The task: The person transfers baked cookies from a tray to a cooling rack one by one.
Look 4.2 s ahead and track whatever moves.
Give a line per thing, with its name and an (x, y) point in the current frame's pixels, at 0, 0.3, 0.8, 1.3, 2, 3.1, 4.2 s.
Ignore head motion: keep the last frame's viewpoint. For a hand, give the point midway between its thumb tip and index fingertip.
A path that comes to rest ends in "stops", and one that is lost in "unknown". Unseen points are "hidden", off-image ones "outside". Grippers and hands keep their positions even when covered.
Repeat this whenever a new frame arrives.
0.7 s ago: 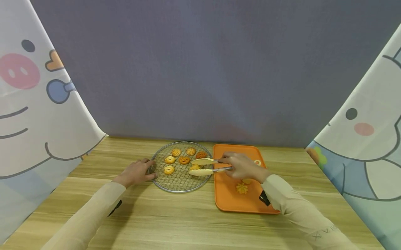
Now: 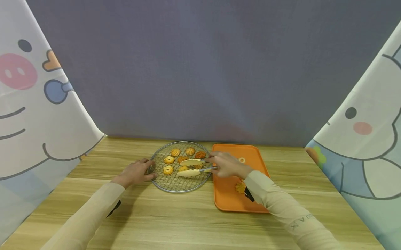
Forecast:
metal tongs with yellow tips: (207, 166) (206, 166) (205, 166) (208, 164) (222, 166) (261, 172) (279, 179)
right hand: (207, 168) (206, 169) (206, 168) (207, 167) (223, 170) (263, 176) (282, 184)

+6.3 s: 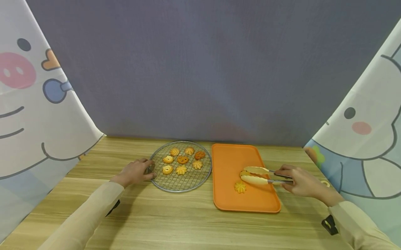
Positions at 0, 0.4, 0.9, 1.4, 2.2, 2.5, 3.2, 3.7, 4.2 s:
metal tongs with yellow tips: (277, 178) (272, 174) (255, 170) (237, 169) (220, 171) (220, 170) (221, 170) (230, 170) (245, 171)
round golden cookie: (244, 175) (241, 172) (226, 170) (209, 170) (194, 174) stops
right hand: (281, 182) (275, 179) (259, 175) (239, 173) (222, 174) (221, 175) (222, 174) (231, 174) (245, 175)

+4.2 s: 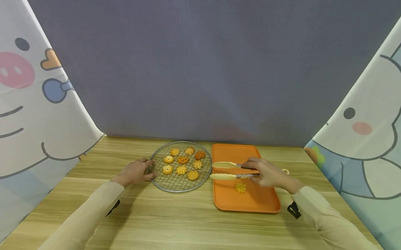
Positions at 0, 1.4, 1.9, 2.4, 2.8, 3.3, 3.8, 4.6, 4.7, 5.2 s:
metal tongs with yellow tips: (245, 171) (273, 186) (274, 186) (274, 187) (274, 186) (270, 182) (253, 178) (225, 175) (223, 175) (209, 174)
flower-shaped ridged cookie: (241, 187) (241, 187) (241, 187) (241, 187) (241, 186) (237, 182) (223, 179) (196, 179) (193, 179) (181, 180)
right hand: (246, 175) (277, 189) (277, 191) (277, 191) (277, 190) (272, 186) (256, 181) (227, 179) (224, 179) (210, 177)

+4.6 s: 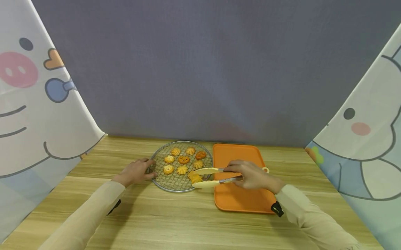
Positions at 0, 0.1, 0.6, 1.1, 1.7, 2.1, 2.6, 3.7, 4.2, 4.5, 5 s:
metal tongs with yellow tips: (226, 175) (224, 175) (210, 174) (207, 174) (207, 174) (208, 173) (221, 167) (272, 162) (285, 162) (293, 164) (297, 165)
flower-shaped ridged cookie: (197, 179) (194, 179) (182, 180) (179, 180) stops
right hand: (228, 179) (224, 179) (211, 177) (207, 177) (207, 177) (209, 175) (223, 171) (274, 165) (288, 165) (295, 166) (300, 168)

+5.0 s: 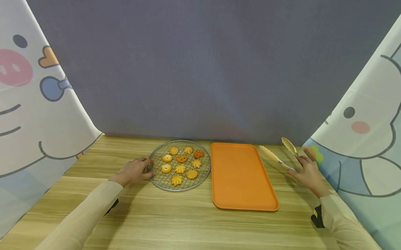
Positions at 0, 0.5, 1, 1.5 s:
right hand: (297, 166) (297, 170) (295, 173) (294, 174)

